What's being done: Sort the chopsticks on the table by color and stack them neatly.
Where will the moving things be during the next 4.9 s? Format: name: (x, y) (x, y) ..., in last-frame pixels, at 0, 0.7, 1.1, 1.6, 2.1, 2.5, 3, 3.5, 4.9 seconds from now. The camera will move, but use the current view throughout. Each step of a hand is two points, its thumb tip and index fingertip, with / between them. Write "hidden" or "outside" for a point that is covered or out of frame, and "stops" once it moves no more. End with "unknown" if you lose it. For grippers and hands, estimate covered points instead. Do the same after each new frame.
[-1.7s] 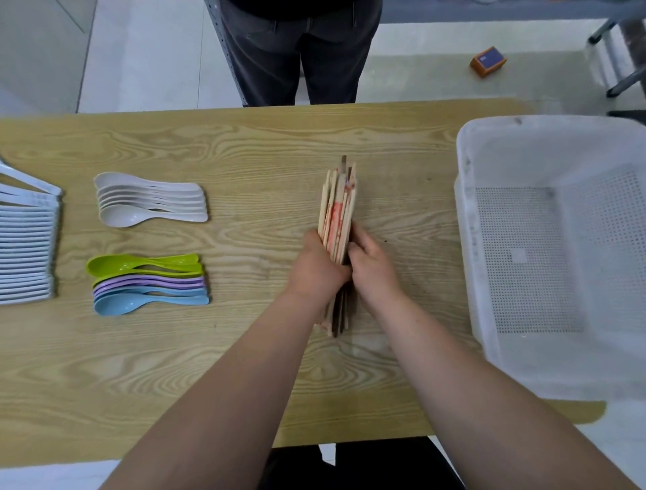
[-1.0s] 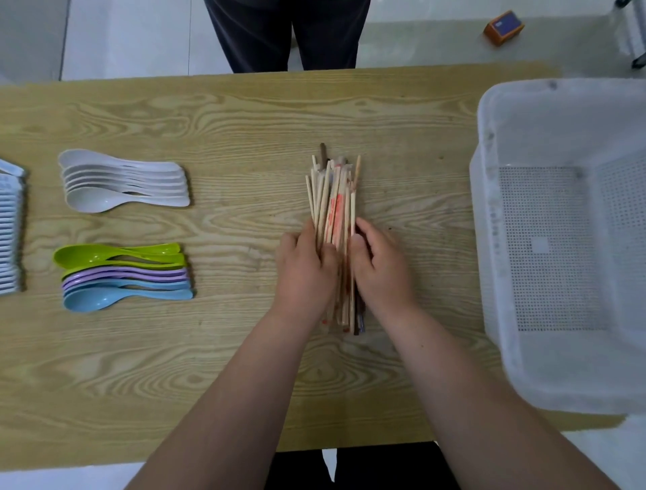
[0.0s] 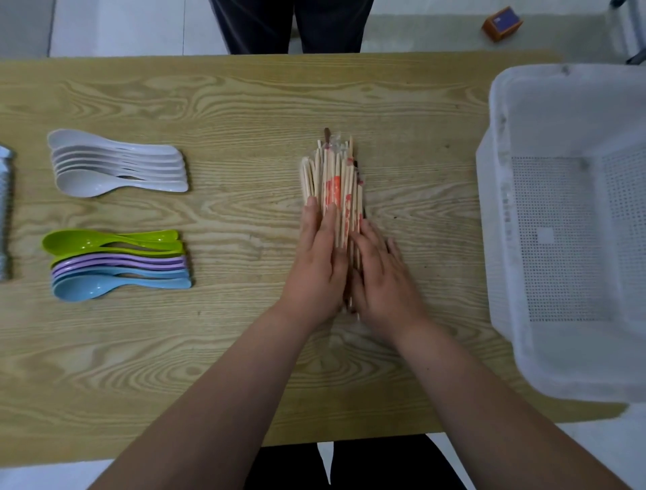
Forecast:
left hand: (338, 245)/(327, 206) (352, 320)/(333, 239) (334, 321)/(323, 243) (326, 272)/(317, 226) (340, 279)/(329, 230) (335, 281)/(319, 231) (334, 298)/(321, 234) (331, 308)/(325, 237) (92, 290)/(52, 232)
right hand: (352, 267)/(356, 231) (352, 320)/(359, 256) (362, 316)/(364, 258) (347, 293)/(362, 237) (355, 281)/(371, 232) (354, 288)/(371, 238) (341, 321)/(359, 245) (348, 309)/(352, 241) (141, 289)/(148, 231)

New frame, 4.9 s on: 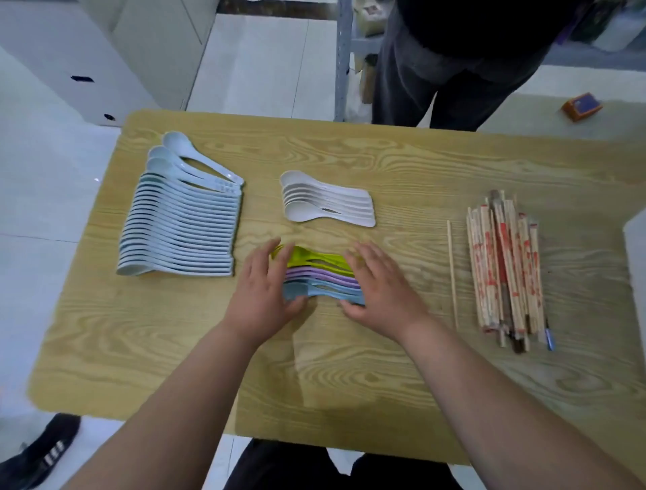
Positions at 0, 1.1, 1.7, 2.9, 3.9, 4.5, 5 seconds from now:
left hand: (303, 295)/(286, 246) (314, 284)/(313, 248) (303, 287)/(292, 250) (316, 286)/(307, 245) (296, 204)/(283, 172) (310, 204)/(307, 186) (316, 202)/(318, 183)
right hand: (343, 300)/(347, 255) (332, 285)/(335, 254) (327, 285)/(329, 253) (333, 289)/(348, 251) (338, 224)/(349, 195) (334, 209)/(345, 183) (335, 206)/(339, 181)

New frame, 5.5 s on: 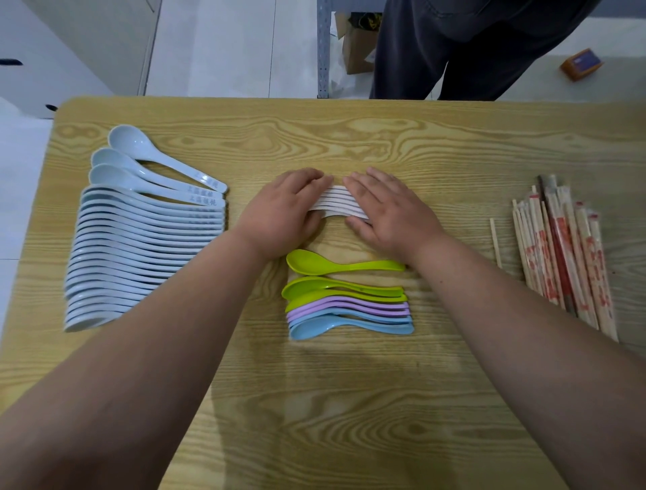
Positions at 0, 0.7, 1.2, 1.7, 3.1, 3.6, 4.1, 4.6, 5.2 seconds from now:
row of pale blue spoons: (147, 236) (147, 236) (147, 236) (166, 243) (168, 244) (165, 246) (159, 246) (156, 243) (148, 243)
left hand: (319, 209)/(320, 177) (319, 216)/(311, 172) (277, 217)/(267, 179) (163, 336)/(147, 265) (149, 318)/(146, 264) (150, 318)/(143, 268) (150, 319)/(144, 268) (150, 316)/(143, 266) (147, 322)/(141, 266)
right hand: (349, 215)/(352, 177) (346, 218)/(355, 171) (331, 221)/(335, 186) (194, 197)/(188, 160) (106, 174)/(116, 168) (129, 199)/(145, 176) (140, 208)/(150, 174) (143, 209)/(149, 173) (139, 206)/(154, 165)

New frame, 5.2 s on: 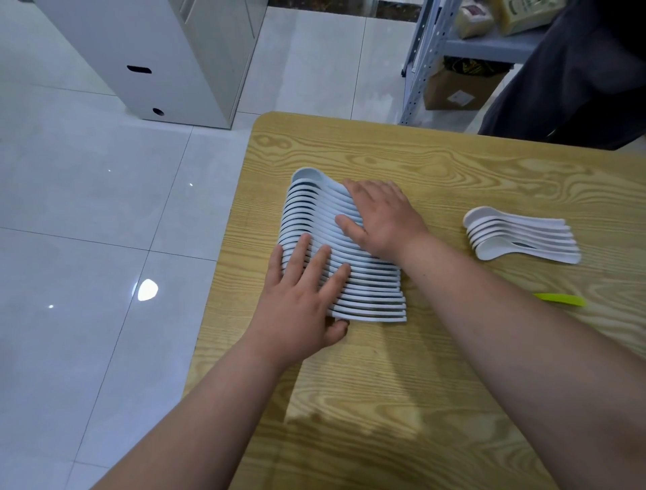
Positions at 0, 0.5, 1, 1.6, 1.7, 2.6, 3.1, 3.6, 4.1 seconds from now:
stack of green, purple and blue spoons: (560, 302) (560, 302) (560, 302) (560, 329) (564, 330) (555, 339) (558, 333) (554, 325) (561, 329)
row of pale blue spoons: (339, 249) (340, 246) (349, 246) (360, 249) stops
left hand: (341, 322)/(336, 269) (350, 320)/(338, 265) (392, 315)/(372, 266) (529, 345)/(496, 277) (533, 343)/(499, 287) (470, 305)/(495, 297) (511, 335)/(500, 298) (512, 332)/(504, 291) (516, 340)/(501, 285)
right hand: (339, 214)/(348, 178) (353, 216)/(366, 175) (402, 242)/(398, 210) (553, 346)/(551, 296) (556, 346)/(546, 304) (547, 344)/(546, 321) (538, 343)/(536, 300) (538, 335)/(537, 294) (542, 342)/(540, 292)

